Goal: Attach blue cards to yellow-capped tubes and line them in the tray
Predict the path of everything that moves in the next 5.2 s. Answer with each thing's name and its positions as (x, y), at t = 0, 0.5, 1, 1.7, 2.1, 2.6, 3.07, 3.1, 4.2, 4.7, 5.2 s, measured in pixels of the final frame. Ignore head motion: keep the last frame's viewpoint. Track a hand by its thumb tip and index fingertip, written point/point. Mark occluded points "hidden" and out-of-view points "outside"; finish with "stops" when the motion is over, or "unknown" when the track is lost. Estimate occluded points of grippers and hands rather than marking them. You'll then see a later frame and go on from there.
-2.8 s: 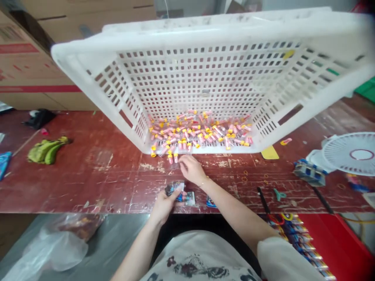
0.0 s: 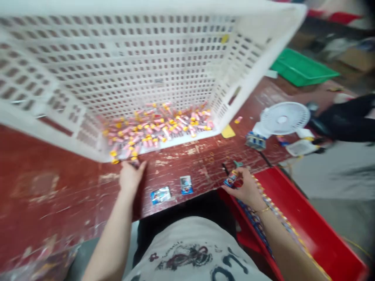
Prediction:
stack of blue cards: (134, 164) (163, 175) (201, 189) (182, 188) (181, 188) (180, 187) (180, 184) (180, 184) (189, 195) (164, 184) (152, 187)
yellow-capped pink tube: (232, 177) (265, 194) hidden hidden hidden hidden hidden hidden hidden hidden hidden
yellow-capped pink tube: (134, 157) (168, 169) (218, 187) (195, 170) (190, 173) (189, 177) (193, 177) (193, 177) (268, 198) hidden hidden
right hand: (217, 185)/(226, 170) (257, 195)/(269, 194) (225, 186)/(223, 179) (199, 170)/(204, 165) (193, 173)/(197, 169) (192, 173)/(195, 170) (187, 192)/(194, 171) (188, 192)/(195, 171) (261, 200)/(271, 196) (186, 159)/(186, 158) (165, 162)/(162, 149)

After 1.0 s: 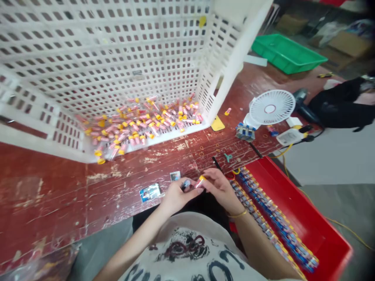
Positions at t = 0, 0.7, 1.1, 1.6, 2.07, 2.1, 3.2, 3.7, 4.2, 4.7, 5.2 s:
stack of blue cards: (186, 185) (164, 186) (164, 186) (162, 184) (162, 181) (162, 181) (174, 192) (147, 183) (135, 187) (151, 180) (152, 179)
yellow-capped pink tube: (200, 183) (168, 167) (160, 170) (164, 174) (170, 174) (170, 174) (258, 188) hidden hidden hidden hidden
yellow-capped pink tube: hidden hidden hidden hidden hidden hidden hidden hidden (150, 155) (165, 159) (163, 162)
left hand: (200, 190)/(196, 187) (174, 183)/(177, 182) (177, 187)/(175, 183) (173, 178)/(178, 176) (176, 176)/(180, 178) (175, 177)/(180, 178) (184, 191)/(185, 193) (158, 182)/(159, 180) (140, 180)/(147, 177) (162, 179)/(164, 179) (164, 179)/(163, 179)
right hand: (209, 180)/(209, 174) (178, 166)/(184, 161) (172, 170)/(175, 166) (172, 170)/(176, 166) (170, 189)/(176, 167) (171, 189)/(176, 167) (251, 191)/(261, 187) (171, 156)/(171, 155) (150, 161)/(147, 146) (164, 163)/(172, 156) (163, 167)/(168, 159)

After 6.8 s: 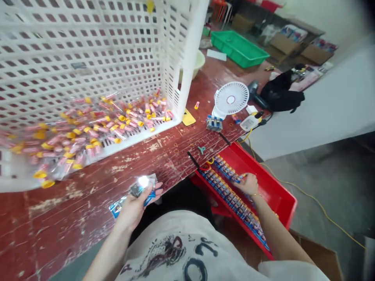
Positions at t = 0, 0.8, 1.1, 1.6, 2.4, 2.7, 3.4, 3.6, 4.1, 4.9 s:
stack of blue cards: (144, 188) (123, 196) (107, 208) (104, 203) (108, 200) (109, 193) (127, 190) (152, 196) (157, 190) (110, 201)
yellow-capped pink tube: hidden hidden hidden (123, 148) (118, 186) (128, 186) (173, 171) (235, 171) (236, 180) hidden
left hand: (154, 186)/(154, 181) (134, 190)/(141, 187) (113, 201)/(125, 198) (113, 196)/(121, 192) (119, 189)/(130, 185) (121, 184)/(134, 182) (131, 183)/(141, 178) (155, 191)/(159, 185) (161, 185)/(167, 180) (120, 194)/(126, 190)
right hand: (232, 181)/(242, 175) (170, 162)/(169, 160) (114, 139)/(106, 135) (121, 156)/(119, 143) (119, 202)/(121, 182) (129, 206)/(127, 180) (171, 184)/(178, 164) (224, 176)/(234, 167) (232, 184)/(240, 176) (132, 140)/(128, 137)

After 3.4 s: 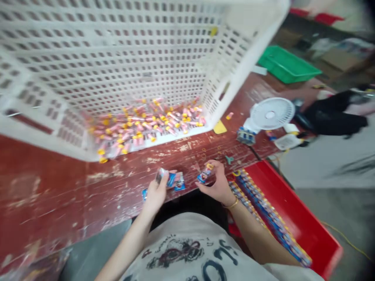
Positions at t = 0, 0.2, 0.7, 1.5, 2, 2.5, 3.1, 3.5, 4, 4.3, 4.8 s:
stack of blue cards: (165, 178) (183, 190) (191, 185) (155, 183) (162, 179) (163, 182) (162, 177) (162, 180) (178, 194) (188, 192) (174, 188)
yellow-capped pink tube: (206, 172) (265, 189) (263, 200) hidden hidden hidden hidden hidden hidden hidden hidden
yellow-capped pink tube: hidden hidden hidden hidden (180, 155) (171, 165) (174, 172) (174, 174) (265, 188) (270, 205) hidden
left hand: (170, 173)/(176, 171) (188, 185)/(188, 181) (196, 182)/(199, 178) (164, 179)/(165, 178) (173, 177)/(174, 177) (175, 181)/(172, 181) (174, 170)/(179, 171) (176, 175)/(178, 176) (186, 192)/(187, 191) (198, 189)/(196, 191) (184, 184)/(185, 185)
right hand: (201, 183)/(211, 166) (252, 191)/(264, 185) (257, 204)/(268, 198) (170, 137)/(168, 133) (180, 157)/(186, 149) (173, 168)/(174, 161) (171, 190)/(174, 168) (171, 191)/(173, 170) (250, 192)/(263, 184) (263, 209)/(273, 204) (243, 180)/(249, 176)

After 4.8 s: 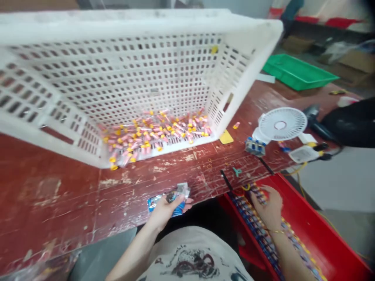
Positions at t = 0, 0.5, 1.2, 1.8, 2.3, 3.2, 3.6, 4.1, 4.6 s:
stack of blue cards: (176, 199) (152, 199) (161, 193) (162, 190) (163, 190) (189, 208) (188, 209) (183, 203) (155, 197)
yellow-capped pink tube: hidden (166, 143) (171, 173) (174, 183) (178, 184) (290, 231) (293, 235) hidden hidden
left hand: (186, 195)/(187, 196) (161, 194)/(164, 195) (172, 190)/(173, 191) (172, 185)/(177, 185) (174, 185)/(178, 184) (195, 207)/(195, 204) (197, 210)/(196, 207) (192, 199)/(191, 197) (161, 192)/(166, 192)
right hand: (251, 194)/(258, 190) (164, 146)/(164, 140) (171, 179)/(176, 168) (169, 201)/(174, 179) (171, 198)/(178, 178) (281, 233)/(296, 230) (284, 238)/(300, 234) (286, 218)/(298, 216) (156, 151)/(155, 148)

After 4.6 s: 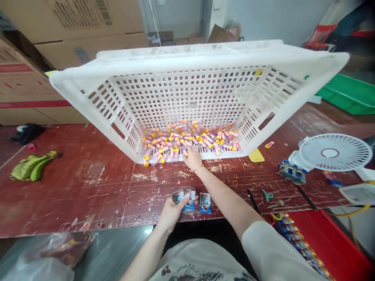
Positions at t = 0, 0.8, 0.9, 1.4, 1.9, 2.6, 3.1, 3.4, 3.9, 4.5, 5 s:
stack of blue cards: (184, 197) (192, 197) (192, 197) (192, 188) (193, 194) (216, 214) (219, 210) (214, 210) (191, 198) (197, 197) (197, 197)
yellow-capped pink tube: (186, 153) (205, 180) (205, 181) (204, 191) (208, 192) (300, 217) outside hidden hidden hidden hidden
yellow-capped pink tube: hidden hidden hidden hidden hidden hidden hidden hidden (218, 150) (213, 176) (206, 192)
left hand: (191, 195)/(194, 196) (203, 196)/(201, 196) (204, 197)/(201, 197) (203, 185)/(208, 189) (208, 195)/(209, 197) (226, 214)/(227, 209) (233, 216)/(226, 210) (226, 212)/(222, 211) (201, 197)/(201, 197) (211, 204)/(207, 198) (210, 196)/(211, 195)
right hand: (186, 155)/(186, 152) (207, 181)/(209, 178) (205, 180)/(208, 178) (198, 212)/(205, 185) (198, 209)/(207, 188) (301, 214)/(302, 217) outside (322, 246)/(326, 244) (216, 151)/(217, 147) (213, 179)/(218, 177) (206, 202)/(208, 188)

